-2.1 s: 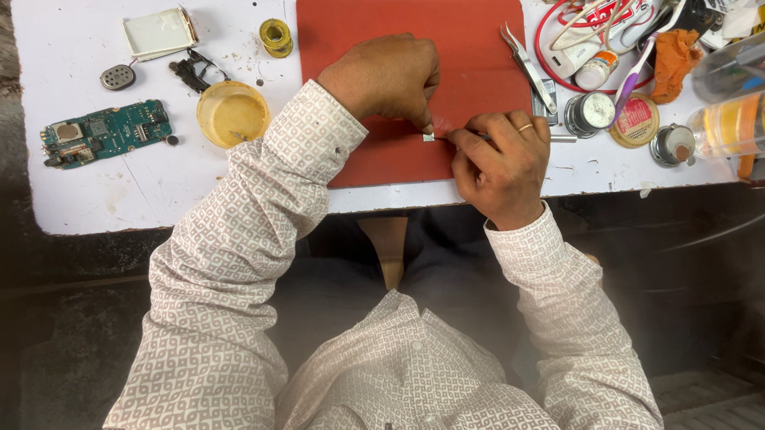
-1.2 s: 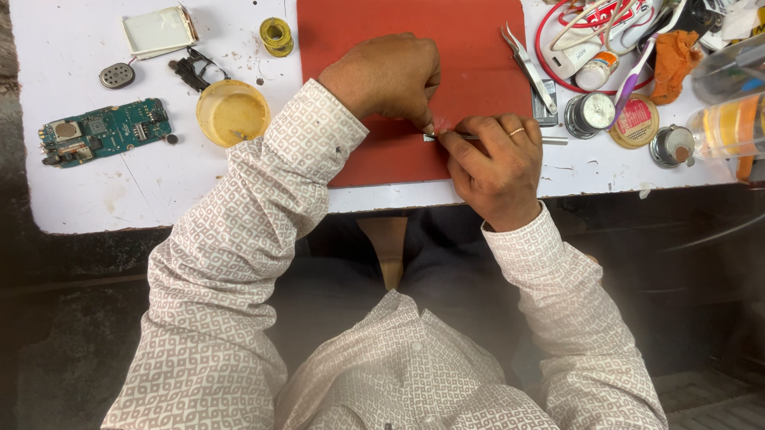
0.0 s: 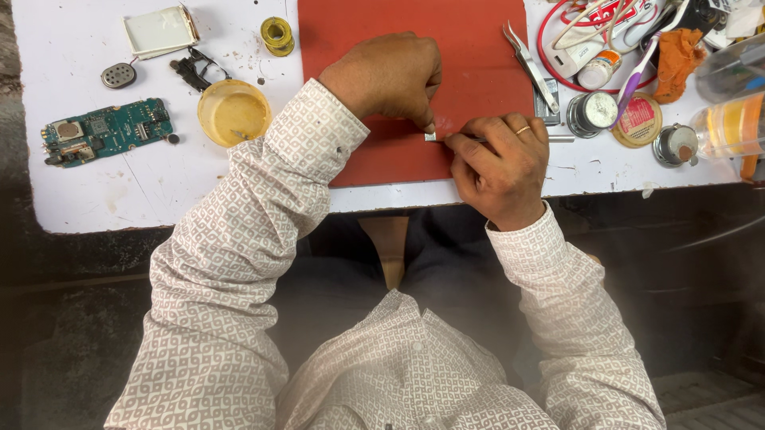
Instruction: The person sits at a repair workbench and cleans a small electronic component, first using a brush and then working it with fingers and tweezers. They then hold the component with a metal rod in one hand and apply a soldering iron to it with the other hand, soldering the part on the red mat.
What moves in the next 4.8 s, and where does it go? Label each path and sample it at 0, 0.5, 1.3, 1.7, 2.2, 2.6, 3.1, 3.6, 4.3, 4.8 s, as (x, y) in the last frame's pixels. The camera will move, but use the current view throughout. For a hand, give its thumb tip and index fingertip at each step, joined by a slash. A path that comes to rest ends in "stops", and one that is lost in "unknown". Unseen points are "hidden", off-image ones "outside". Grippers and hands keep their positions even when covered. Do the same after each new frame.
left hand: (424, 134)/(406, 109) (424, 134)/(405, 109) (424, 133)/(405, 108) (423, 134)/(404, 108) (424, 134)/(405, 109) (424, 134)/(405, 108) (424, 133)/(406, 109) (426, 132)/(405, 109) (425, 131)/(405, 109) (423, 110)/(407, 97)

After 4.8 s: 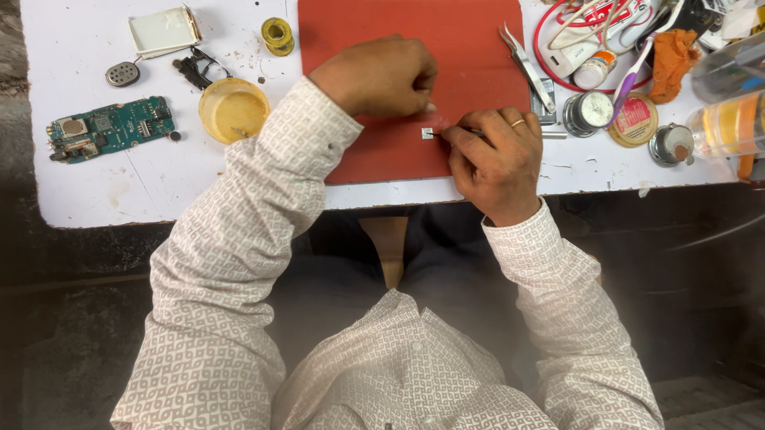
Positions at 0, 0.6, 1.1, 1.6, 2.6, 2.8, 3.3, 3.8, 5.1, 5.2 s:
thin metal precision knife: (497, 134) (492, 131) (499, 121) (489, 116) (489, 111) (488, 111) (492, 111) (491, 114) stops
left hand: (422, 111)/(406, 98) (437, 184)/(417, 137) (426, 172)/(418, 135) (426, 170)/(418, 134) (423, 174)/(419, 135) stops
right hand: (456, 137)/(447, 132) (447, 135)/(442, 130) (448, 127)/(448, 125) (444, 130)/(439, 124) (446, 129)/(437, 127) (445, 126)/(435, 125) stops

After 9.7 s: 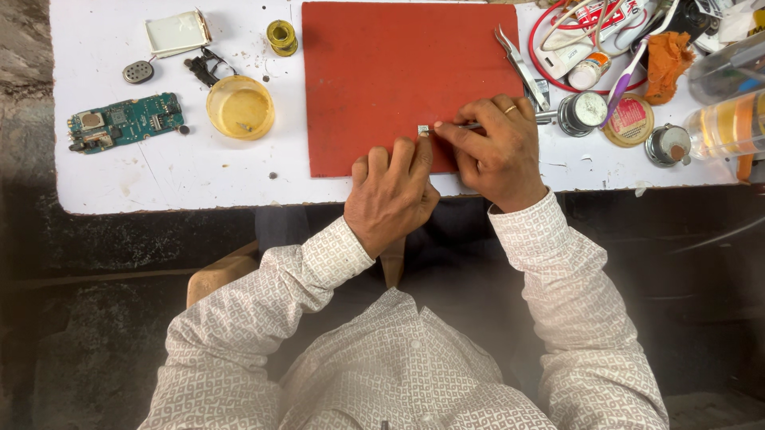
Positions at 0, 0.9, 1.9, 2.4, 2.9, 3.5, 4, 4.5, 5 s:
thin metal precision knife: (491, 122) (495, 121) (495, 122) (496, 123) (488, 123) (489, 122) (490, 123) (520, 104) (549, 104)
left hand: (415, 175)/(416, 137) (416, 127)/(387, 113) (419, 127)/(387, 119) (417, 126)/(389, 118) (417, 125)/(388, 118) (418, 125)/(391, 118) (416, 123)/(390, 117) (416, 116)/(388, 114) (398, 144)/(395, 122)
right hand: (458, 134)/(441, 127) (456, 131)/(440, 127) (461, 135)/(446, 130) (458, 134)/(442, 130) (449, 133)/(433, 124) (454, 133)/(436, 125) (456, 137)/(438, 131) (486, 109)/(477, 97) (520, 86)/(528, 60)

